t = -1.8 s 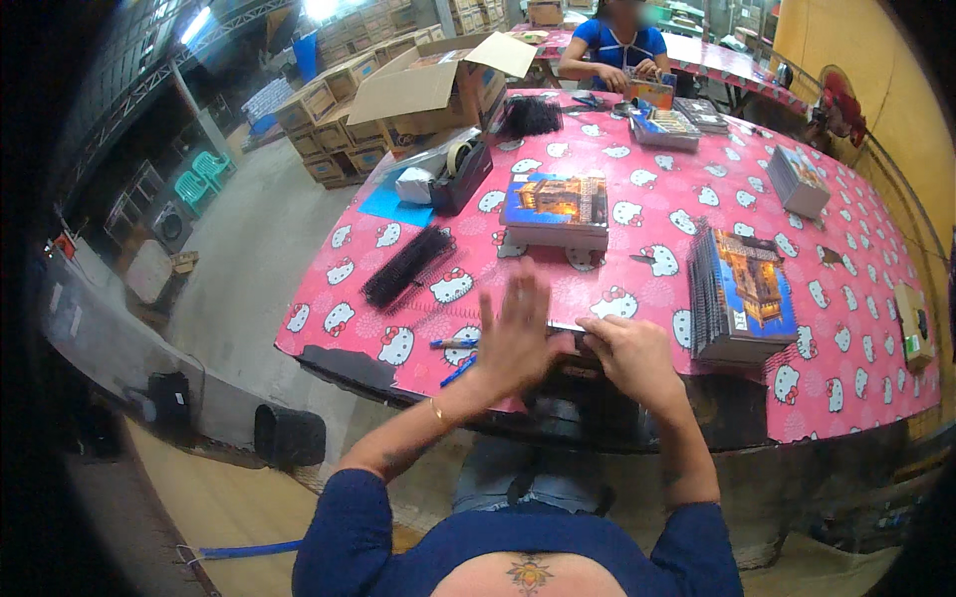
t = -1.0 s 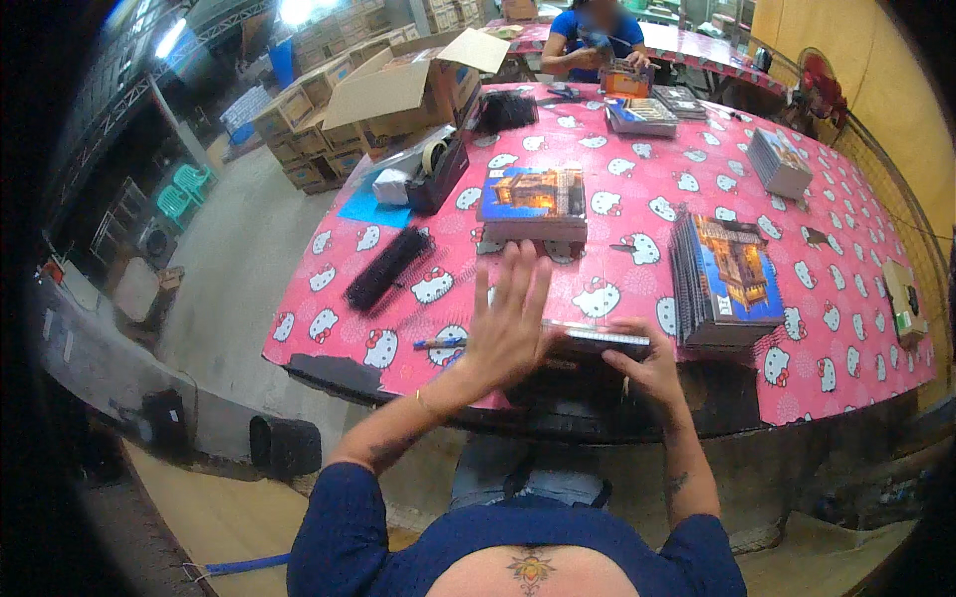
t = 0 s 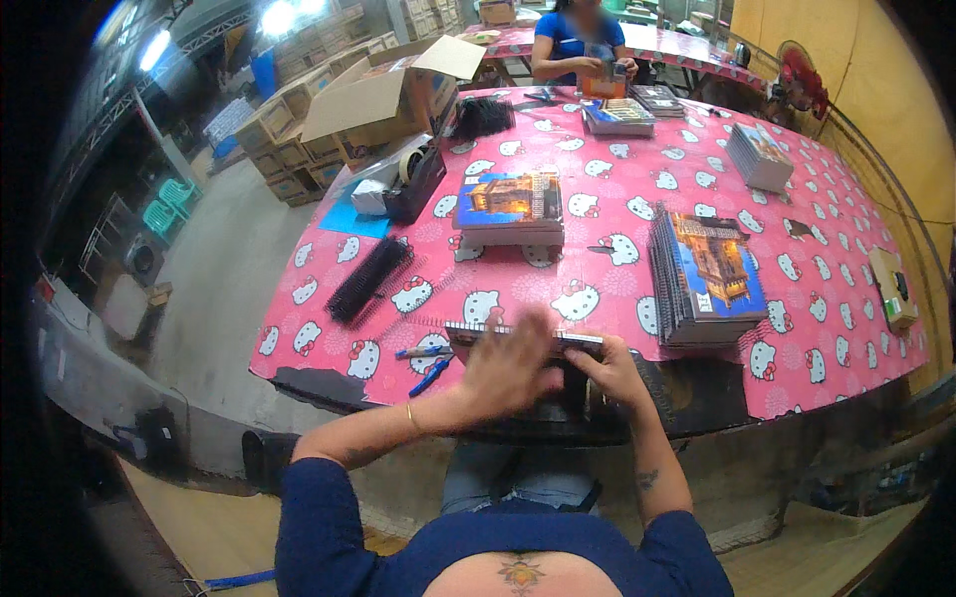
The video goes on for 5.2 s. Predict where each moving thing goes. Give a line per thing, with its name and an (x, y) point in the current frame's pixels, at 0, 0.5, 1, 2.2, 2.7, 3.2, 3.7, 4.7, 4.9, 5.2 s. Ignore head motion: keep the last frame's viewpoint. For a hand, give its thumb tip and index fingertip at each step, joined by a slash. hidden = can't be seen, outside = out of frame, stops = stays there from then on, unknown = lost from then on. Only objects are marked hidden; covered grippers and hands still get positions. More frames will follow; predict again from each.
spiral notebook with castle cover: (526, 349) (509, 352) (546, 381) (561, 354) (732, 234) (747, 241) (720, 267) (712, 262) stops
spiral notebook with castle cover: (509, 199) (509, 199) (509, 199) (509, 199) (509, 199) (509, 199) (509, 199) (585, 253) (621, 303) (609, 314)
blue-handled pliers: (435, 372) (435, 372) (435, 372) (463, 346) (447, 365) (434, 383) stops
thin black spiral coil: (500, 328) (509, 331) (547, 358) (559, 330) hidden hidden hidden hidden hidden hidden
left hand: (551, 369)/(537, 306) (574, 381)/(572, 318) (515, 374)/(531, 355) (471, 359)/(474, 336) (434, 352)/(432, 340) (419, 314)/(421, 304) (450, 278)/(451, 266) (528, 216)/(533, 202) (562, 274)/(576, 262) (559, 294)/(576, 280)
right hand: (565, 359)/(557, 340) (564, 355)/(553, 341) (531, 428)/(543, 403) (502, 332)/(503, 316) (761, 220)/(762, 212) (752, 201)/(747, 189) (685, 259)/(675, 243) (627, 281)/(651, 235) (637, 329)/(643, 297) (625, 340)/(638, 307)

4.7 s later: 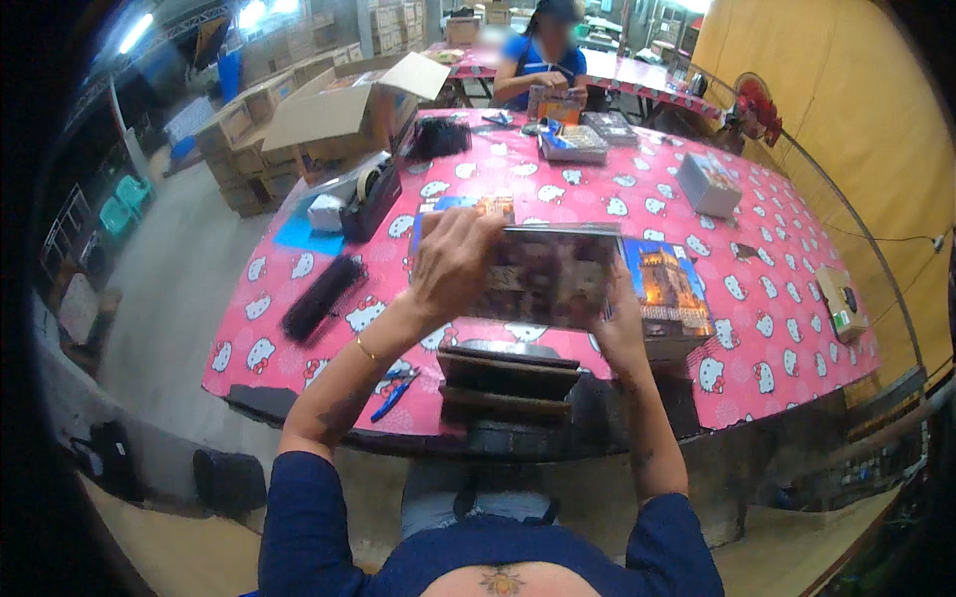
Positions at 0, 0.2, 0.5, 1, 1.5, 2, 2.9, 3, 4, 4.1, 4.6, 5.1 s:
spiral notebook with castle cover: (538, 276) (573, 323) (561, 334) (556, 334) (551, 345) (490, 375) (482, 366) (484, 364) (500, 360) (501, 359) (519, 364) (524, 364)
left hand: (488, 239)/(494, 227) (521, 296)/(535, 285) (519, 315)/(536, 301) (509, 315)/(533, 298) (509, 337)/(524, 315) (434, 363)/(425, 336) (435, 371)/(428, 333) (431, 368)/(425, 333) (424, 356)/(424, 337) (424, 354)/(423, 338) (428, 350)/(426, 339) (442, 354)/(434, 346)
right hand: (580, 303)/(603, 260) (589, 348)/(594, 318) (577, 359)/(589, 327) (577, 355)/(583, 333) (567, 369)/(574, 340) (530, 375)/(542, 349) (536, 368)/(547, 345) (535, 368)/(546, 345) (441, 353)/(446, 341) (444, 352)/(447, 343) (453, 354)/(458, 341) (459, 349)/(460, 339)

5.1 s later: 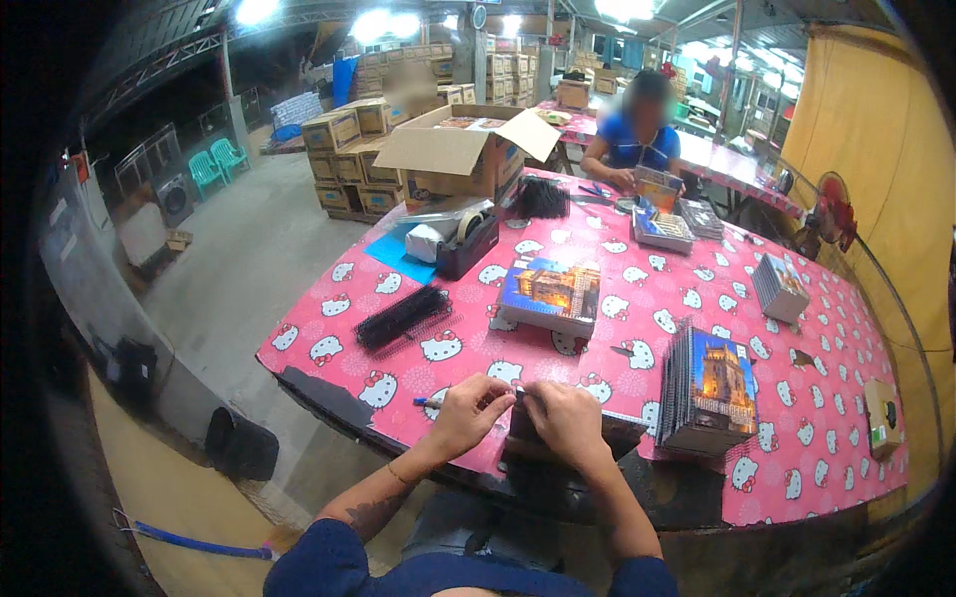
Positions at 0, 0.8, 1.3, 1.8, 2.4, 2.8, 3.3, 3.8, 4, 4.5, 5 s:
left hand: (511, 399)/(506, 390) (514, 397)/(513, 384) (515, 390)/(512, 384) (516, 395)/(510, 387) (516, 396)/(511, 387) (517, 393)/(509, 385) (518, 395)/(517, 376) (514, 396)/(514, 383) (511, 396)/(510, 381) (526, 401)/(525, 384) (532, 423)/(522, 379)
right hand: (529, 399)/(531, 391) (531, 395)/(533, 387) (531, 396)/(533, 386) (531, 397)/(532, 386) (531, 396)/(532, 386) (531, 400)/(532, 390) (531, 400)/(533, 388) (529, 388)/(532, 381) (524, 394)/(526, 386) (551, 405)/(551, 395) (549, 397)/(553, 394)

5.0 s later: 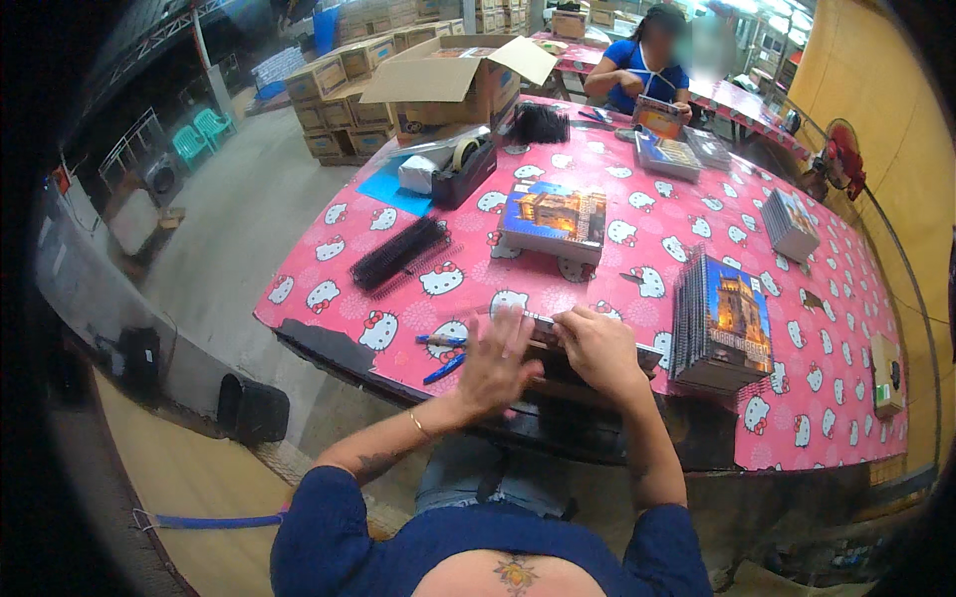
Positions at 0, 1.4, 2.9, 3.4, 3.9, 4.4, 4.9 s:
left hand: (541, 356)/(529, 308) (549, 346)/(542, 300) (545, 322)/(543, 314) (559, 369)/(549, 314) (563, 351)/(549, 306) (552, 344)/(549, 316) (552, 312)/(539, 311)
right hand: (559, 326)/(563, 323) (558, 330)/(562, 326) (581, 340)/(584, 332) (578, 335)/(583, 331) (582, 338)/(587, 335) (581, 337)/(586, 336) (574, 334)/(579, 324)

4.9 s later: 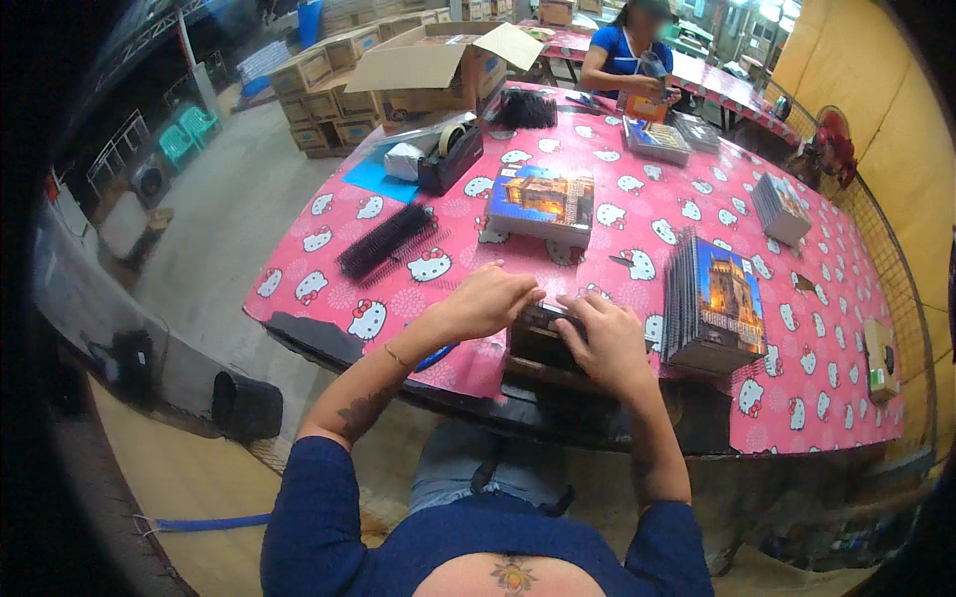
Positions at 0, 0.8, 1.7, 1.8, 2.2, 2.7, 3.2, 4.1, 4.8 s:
spiral notebook with castle cover: (568, 333) (571, 336) (577, 329) (569, 343) (558, 334) (540, 334) (540, 331) (533, 329) (533, 322)
dark slotted book stand: (562, 375) (562, 375) (562, 375) (562, 375) (558, 380) (543, 381) (543, 379) (529, 378) (527, 373)
thin black spiral coil: (490, 294) (501, 294) (513, 293) (515, 307) (527, 309) (521, 310) (530, 310) (533, 312) (539, 307)
left hand: (539, 295)/(527, 295) (552, 365)/(543, 306) (565, 379)/(560, 315) (564, 394)/(562, 336) (563, 377)/(557, 317) (562, 376)/(550, 308) (572, 349)/(559, 281) (567, 392)/(557, 325) (593, 373)/(577, 297)
right hand: (563, 317)/(568, 307) (564, 321)/(561, 304) (587, 341)/(596, 302) (611, 347)/(634, 295) (584, 346)/(587, 330) (572, 349)/(569, 336) (569, 352)/(567, 335) stops

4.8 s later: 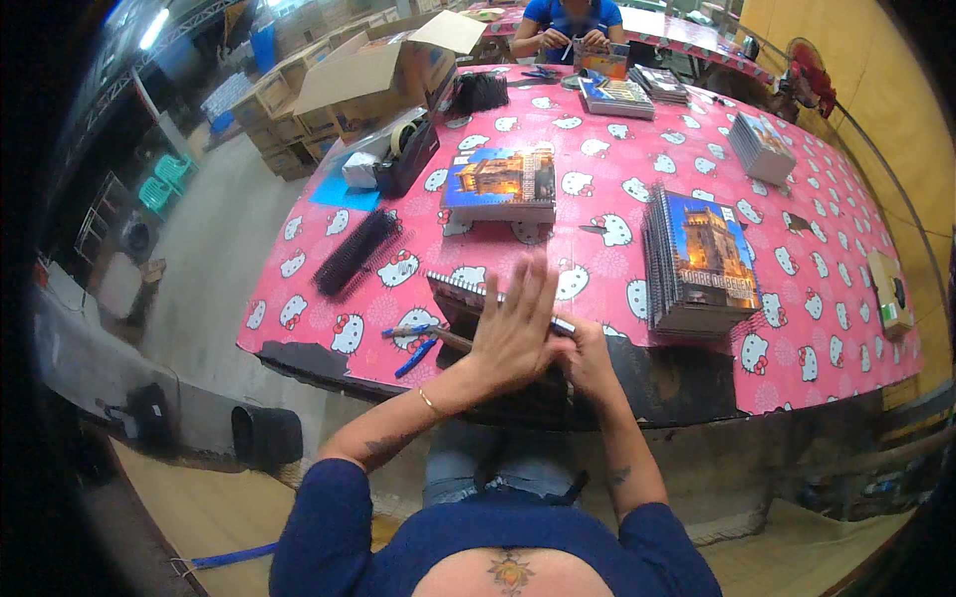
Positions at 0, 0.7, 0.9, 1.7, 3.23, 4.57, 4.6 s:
spiral notebook with castle cover: (499, 313) (493, 313) (493, 314) (484, 314) (716, 255) (706, 248) (706, 248)
unbound notebook with castle cover: (499, 178) (499, 178) (499, 178) (499, 178) (499, 178) (519, 325) (521, 323)
left hand: (568, 357)/(538, 280) (564, 382)/(551, 311) (561, 383)/(551, 318) (548, 328)/(547, 314) (643, 183)/(637, 166) (508, 317)/(507, 271) (497, 312)/(489, 269)
right hand: (542, 341)/(536, 313) (542, 338)/(535, 315) (542, 335)/(536, 316) (565, 326)/(569, 318) (679, 289)/(710, 252) (535, 344)/(566, 301) (534, 342)/(566, 299)

